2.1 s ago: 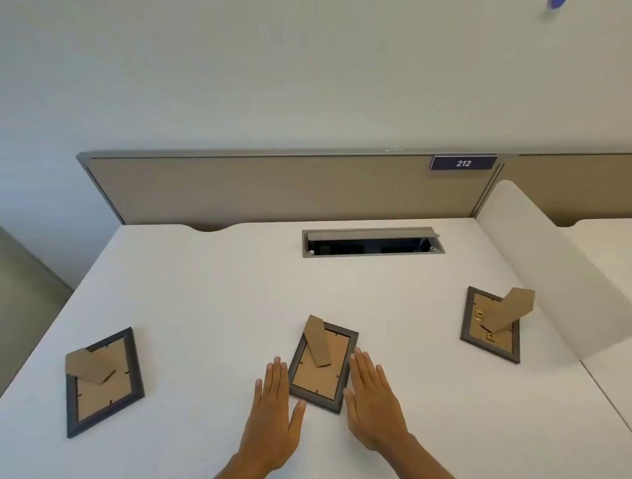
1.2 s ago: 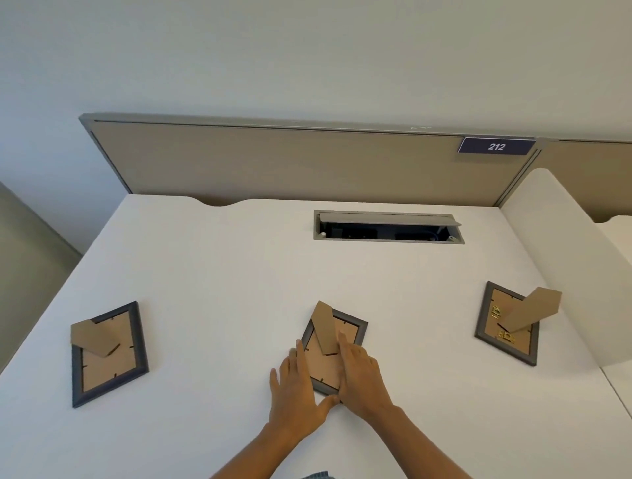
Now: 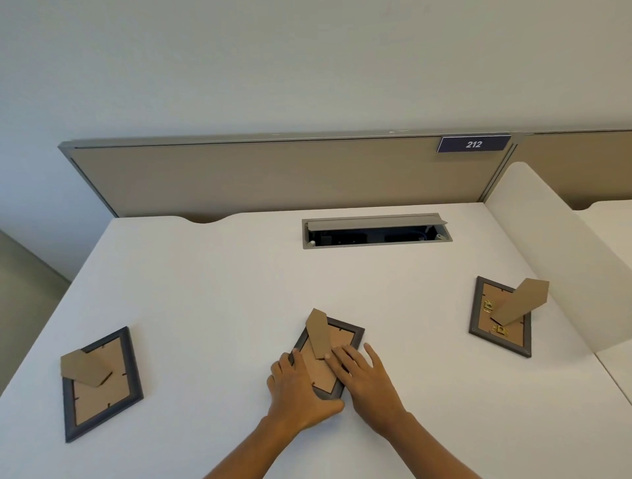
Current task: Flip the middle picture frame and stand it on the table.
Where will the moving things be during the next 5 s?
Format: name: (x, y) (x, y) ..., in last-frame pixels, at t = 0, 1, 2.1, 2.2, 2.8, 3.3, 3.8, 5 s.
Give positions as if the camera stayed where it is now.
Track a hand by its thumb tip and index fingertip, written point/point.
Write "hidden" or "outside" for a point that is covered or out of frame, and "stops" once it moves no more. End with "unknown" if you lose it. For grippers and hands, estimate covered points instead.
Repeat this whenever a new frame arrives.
black picture frame with birthday print: (326, 357) (341, 347) (345, 361) (349, 361) (381, 340) (390, 325) stops
left hand: (346, 397)/(298, 347) (305, 338)/(312, 339) (308, 341)/(317, 342) (313, 342)/(321, 342) (349, 311)/(368, 317) (361, 297)/(381, 304) (364, 297)/(385, 302) (344, 351)/(320, 320)
right hand: (355, 393)/(331, 361) (371, 328)/(363, 329) (372, 346)/(357, 341) (375, 349)/(362, 342) (403, 332)/(389, 324) (427, 310)/(406, 303) (428, 308)/(406, 303) (390, 367)/(417, 341)

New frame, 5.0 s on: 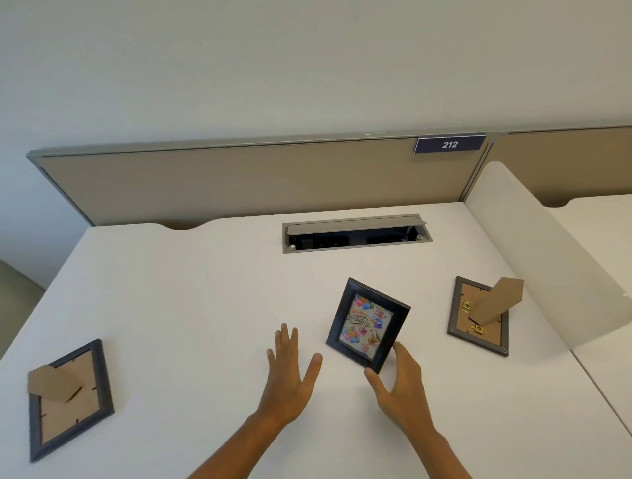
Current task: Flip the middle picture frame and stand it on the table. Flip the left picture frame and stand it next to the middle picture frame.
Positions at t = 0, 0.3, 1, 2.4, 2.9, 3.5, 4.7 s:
brown picture frame with donut print: (70, 398) (70, 398) (70, 398) (70, 398) (77, 383) (116, 378) (265, 371)
left hand: (317, 357)/(294, 325) (296, 372)/(270, 340) (185, 419)/(152, 392) (42, 440)/(28, 438) (44, 418)/(25, 420) (78, 391)/(69, 384) (232, 321)/(235, 320)
right hand: (366, 371)/(394, 344) (364, 385)/(394, 352) (291, 407)/(315, 366) (89, 428)/(113, 387) (113, 404)/(105, 385) (143, 363)/(134, 361) (300, 337)/(276, 348)

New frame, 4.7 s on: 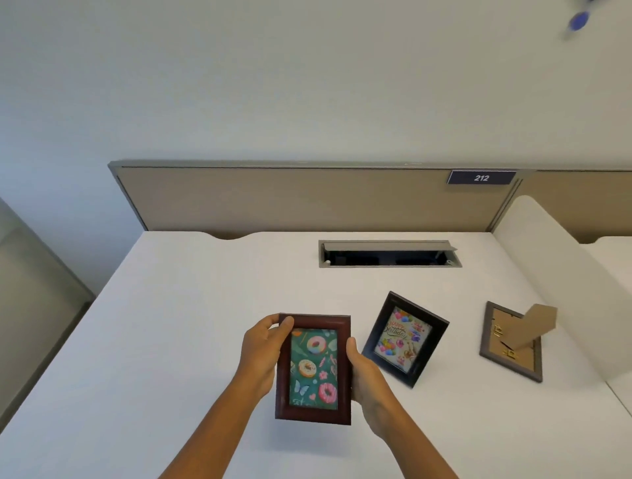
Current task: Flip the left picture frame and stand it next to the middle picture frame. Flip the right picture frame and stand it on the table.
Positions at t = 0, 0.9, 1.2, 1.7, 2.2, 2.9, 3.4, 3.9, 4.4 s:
brown picture frame with donut print: (314, 368) (339, 361) (339, 354) (337, 348) stops
left hand: (289, 318)/(291, 318) (322, 317)/(326, 315) (323, 313)/(329, 309) (326, 307)/(329, 302) (323, 308)/(326, 300) (324, 339)/(303, 316) (352, 422)/(318, 375) (399, 435)/(397, 394) (489, 402)/(480, 371)
right hand: (350, 338)/(325, 348) (379, 340)/(356, 343) (376, 338)/(357, 340) (373, 342)/(354, 339) (371, 343)/(352, 341) (375, 360)/(368, 356) (404, 415)/(401, 390) (459, 426)/(460, 398) (521, 406)/(525, 388)

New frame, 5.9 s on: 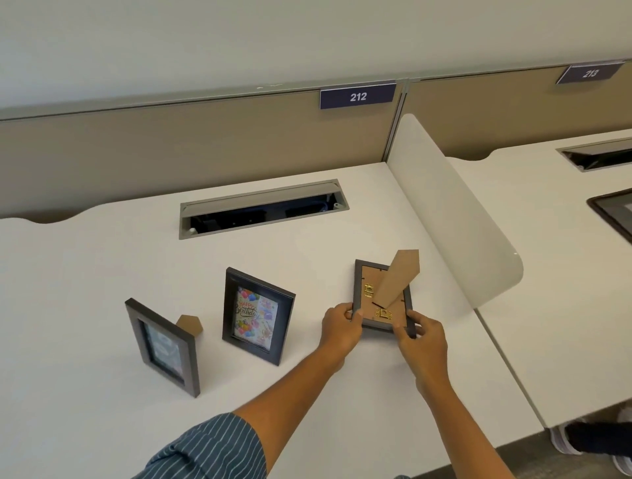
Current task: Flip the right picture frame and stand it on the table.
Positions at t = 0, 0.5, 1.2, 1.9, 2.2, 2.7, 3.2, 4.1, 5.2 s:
black picture frame with flower pot print: (383, 298) (383, 320) (372, 380) (370, 349) (373, 347) (379, 344) (376, 329) (365, 309) (362, 316)
left hand: (359, 309)/(352, 304) (353, 314)/(356, 302) (361, 299)/(340, 327) (339, 275)/(331, 302) (341, 272)/(334, 301) (349, 271)/(343, 298) (356, 269)/(355, 289) (353, 261)/(354, 263) (350, 273)/(349, 274)
right hand: (394, 323)/(408, 311) (389, 352)/(401, 331) (414, 338)/(407, 333) (410, 330)/(384, 325) (413, 326)/(387, 322) (415, 325)/(398, 321) (406, 315)/(394, 315) (386, 293)/(382, 290) (382, 306)/(379, 300)

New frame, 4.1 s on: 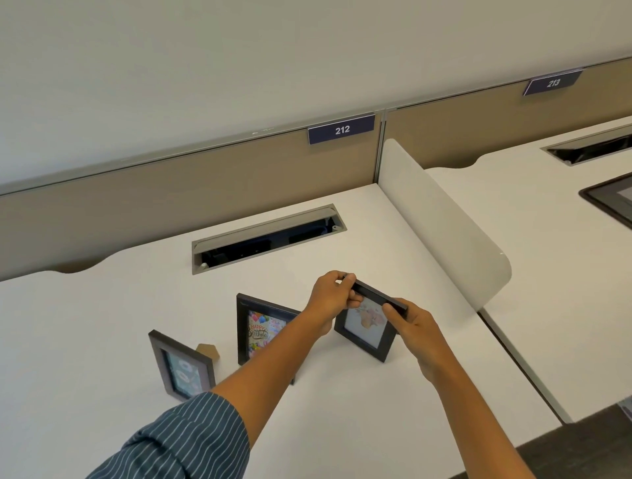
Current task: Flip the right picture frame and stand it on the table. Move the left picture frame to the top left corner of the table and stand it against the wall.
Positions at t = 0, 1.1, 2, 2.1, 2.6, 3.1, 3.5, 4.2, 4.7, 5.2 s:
brown picture frame with donut print: (184, 371) (184, 371) (184, 371) (184, 371) (184, 371) (184, 371) (184, 379) (180, 380) (137, 375) (42, 343)
left hand: (351, 275)/(353, 278) (350, 287)/(349, 289) (351, 308)/(330, 270) (342, 308)/(321, 269) (214, 304)/(201, 272) (134, 340)/(140, 325) (133, 353)/(153, 350) (145, 353)/(161, 362) (96, 358)/(105, 370) outside/(8, 345)
right hand: (383, 301)/(380, 300) (382, 315)/(380, 310) (373, 326)/(410, 289) (367, 328)/(403, 287) (280, 324)/(305, 276) (201, 359)/(216, 323) (206, 358)/(214, 354) (200, 358)/(206, 356) (156, 339)/(155, 352) (41, 297)/(47, 320)

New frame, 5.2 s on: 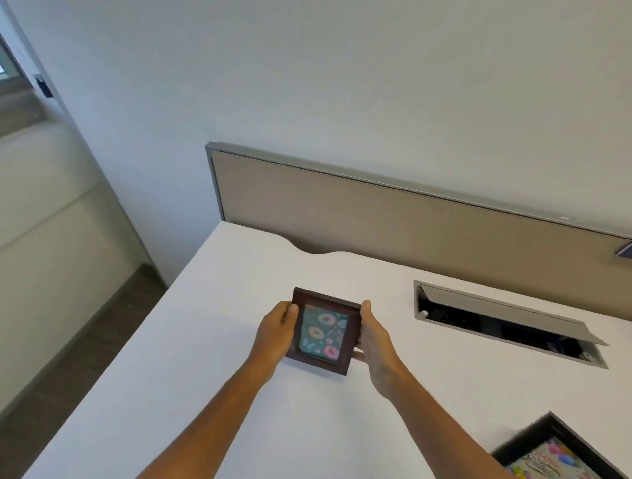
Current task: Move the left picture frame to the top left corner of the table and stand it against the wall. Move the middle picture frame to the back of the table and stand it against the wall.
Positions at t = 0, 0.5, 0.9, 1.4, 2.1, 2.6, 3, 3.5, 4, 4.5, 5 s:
black picture frame with birthday print: (555, 458) (555, 458) (555, 458) (555, 458) (555, 458) (555, 458) (555, 458) (555, 458) (555, 458) (555, 458) outside
brown picture frame with donut print: (323, 332) (256, 262) (237, 243) (228, 238) stops
left hand: (292, 305)/(296, 316) (226, 244)/(230, 251) (208, 228)/(214, 235) (200, 228)/(205, 230) (242, 292)/(212, 267) (301, 357)/(266, 315) (421, 441)/(383, 378) outside/(514, 420) outside/(569, 441) (561, 475)/(515, 419) (554, 450)/(546, 434)
right hand: (365, 301)/(337, 314) (281, 225)/(266, 244) (258, 208)/(246, 229) (249, 202)/(236, 223) (304, 289)/(317, 260) (363, 358)/(379, 319) (449, 431)/(469, 387) outside/(600, 446) outside outside outside

